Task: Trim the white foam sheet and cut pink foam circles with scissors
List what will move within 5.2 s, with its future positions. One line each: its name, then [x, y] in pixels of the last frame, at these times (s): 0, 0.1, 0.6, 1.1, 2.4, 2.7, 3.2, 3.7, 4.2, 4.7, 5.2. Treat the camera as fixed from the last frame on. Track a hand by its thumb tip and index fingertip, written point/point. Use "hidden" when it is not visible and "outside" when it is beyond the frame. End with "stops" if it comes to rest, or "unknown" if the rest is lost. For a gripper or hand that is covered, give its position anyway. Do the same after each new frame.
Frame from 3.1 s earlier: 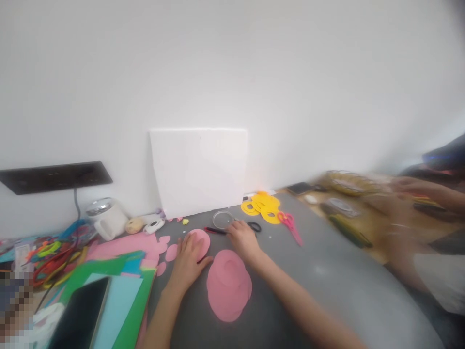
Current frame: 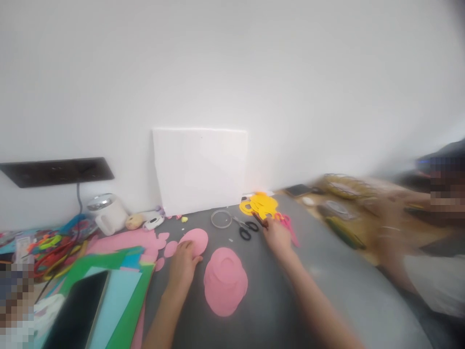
black-handled scissors: [245, 228] [245, 228] [244, 229] [251, 235] [231, 276] [227, 262] [213, 253] [236, 253] [224, 214] [220, 212] [220, 214]
black and red pencil: [260, 219] [257, 222] [263, 230] stops
pink foam circle: [194, 241] [194, 241] [194, 241] [194, 241] [194, 241] [194, 241] [193, 241] [193, 241] [201, 215] [196, 213] [194, 207]
pile of pink foam circles: [225, 281] [225, 281] [225, 281] [225, 281] [221, 255] [221, 251] [223, 259] [225, 256] stops
left hand: [198, 255]/[199, 245] [197, 255]/[199, 248] [194, 249]/[199, 253] [214, 252]/[210, 233] [202, 250]/[202, 244] [195, 250]/[199, 242] [197, 250]/[199, 244] [192, 248]/[194, 242] [190, 210]/[191, 213] [204, 213]/[206, 228] [204, 211]/[205, 223]
right hand: [268, 229]/[263, 226] [262, 226]/[258, 226] [240, 228]/[242, 222] [239, 235]/[241, 231] [242, 284]/[224, 273] [241, 273]/[221, 257] [221, 252]/[217, 252] [232, 259]/[229, 253] [210, 215]/[215, 209] [213, 212]/[212, 214] [212, 215]/[213, 216]

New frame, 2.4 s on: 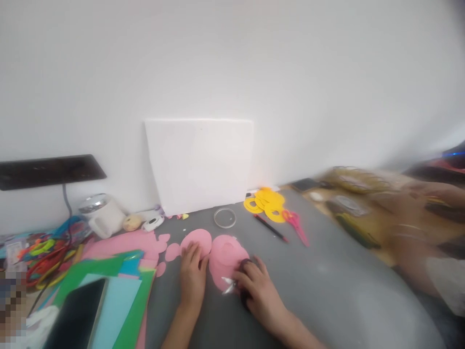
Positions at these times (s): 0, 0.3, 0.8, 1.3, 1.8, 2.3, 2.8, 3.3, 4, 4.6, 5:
black-handled scissors: [238, 282] [235, 271] [219, 262] [250, 266] [235, 216] [227, 204] [227, 208] [221, 207] [220, 207] [220, 208] [221, 203]
pink foam circle: [197, 242] [197, 242] [196, 242] [195, 243] [203, 216] [197, 214] [195, 207] [190, 211] [195, 213] [189, 216] [187, 214]
left hand: [205, 254]/[205, 246] [198, 254]/[202, 244] [200, 254]/[202, 247] [195, 253]/[197, 246] [191, 213]/[192, 215] [207, 214]/[209, 230] [206, 211]/[208, 225] [200, 212]/[202, 226] [206, 213]/[207, 228] [197, 213]/[203, 220] [197, 210]/[204, 218]
right hand: [249, 290]/[230, 279] [248, 278]/[226, 262] [226, 256]/[222, 256] [239, 266]/[235, 259] [214, 218]/[218, 210] [216, 214]/[215, 215] [216, 217]/[216, 217] [209, 222]/[208, 217] [211, 225]/[210, 227] [208, 228]/[210, 225] [218, 223]/[213, 223]

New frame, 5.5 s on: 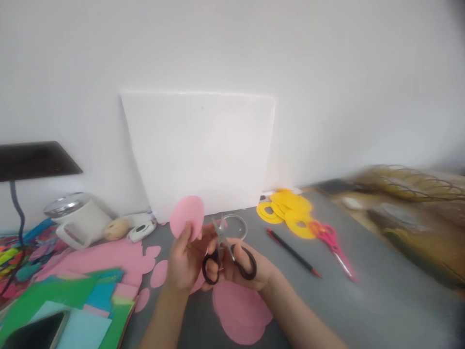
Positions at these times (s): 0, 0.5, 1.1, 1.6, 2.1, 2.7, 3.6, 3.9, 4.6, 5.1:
black-handled scissors: [225, 248] [231, 248] [237, 234] [240, 232] [243, 229] [239, 232] [228, 240] [228, 247] [226, 245] [225, 245]
pink foam circle: [187, 218] [178, 219] [199, 224] [200, 228] [203, 227] [201, 228] [192, 226] [199, 225] stops
left hand: [194, 221]/[212, 235] [184, 218]/[202, 219] [206, 225]/[222, 214] [209, 228]/[217, 211] [211, 231]/[221, 215] [211, 229]/[220, 214] [203, 225]/[202, 233] [208, 228]/[202, 251] [208, 229]/[203, 251] [205, 229]/[199, 242]
right hand: [240, 247]/[213, 260] [249, 251]/[216, 258] [214, 242]/[220, 224] [220, 236]/[223, 223] [223, 232]/[227, 222] [219, 237]/[223, 227] [211, 255]/[213, 244] [213, 262]/[214, 248] [212, 260]/[222, 253] [212, 255]/[223, 254]

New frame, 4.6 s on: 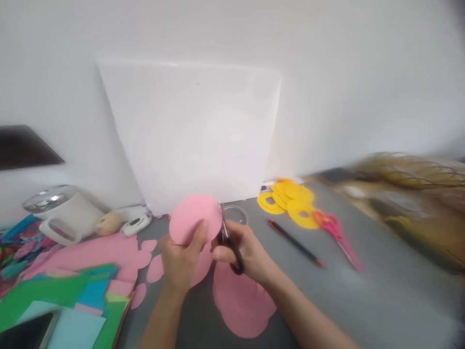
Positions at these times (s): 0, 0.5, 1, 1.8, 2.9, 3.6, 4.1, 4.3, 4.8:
black-handled scissors: [227, 239] [225, 239] [225, 241] [232, 233] [248, 224] [237, 230] [224, 244] stops
pink foam circle: [195, 220] [194, 220] [193, 220] hidden [210, 211] [192, 215] [188, 214] [186, 214] [192, 220]
left hand: [206, 222]/[201, 246] [203, 222]/[197, 236] [202, 222]/[193, 241] unknown
right hand: [212, 258]/[223, 248] [212, 252]/[224, 249] [206, 255]/[216, 251] [209, 239]/[216, 235] [227, 221]/[232, 217] [216, 234]/[216, 227] [208, 267]/[209, 253] [205, 269]/[205, 249] [205, 265]/[213, 245]

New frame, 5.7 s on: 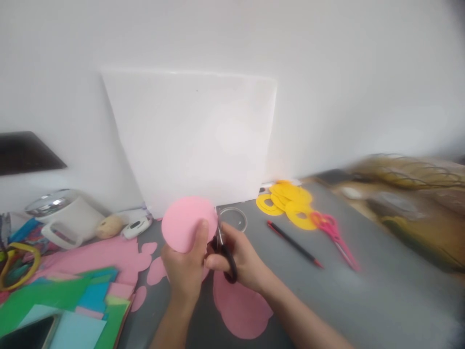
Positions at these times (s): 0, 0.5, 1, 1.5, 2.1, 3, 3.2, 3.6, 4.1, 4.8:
left hand: [205, 221]/[202, 242] [206, 221]/[201, 239] [207, 221]/[203, 241] [207, 220]/[202, 239] [203, 219]/[198, 236] [204, 220]/[196, 229] [208, 219]/[201, 240] [208, 219]/[201, 237] [206, 221]/[199, 239] [209, 220]/[202, 244]
right hand: [204, 271]/[214, 248] [204, 268]/[214, 247] [206, 262]/[216, 248] [206, 261]/[215, 247] [203, 278]/[207, 248] [203, 273]/[210, 248] [204, 265]/[214, 246] [204, 267]/[214, 248] [202, 266]/[212, 247] [206, 257]/[213, 242]

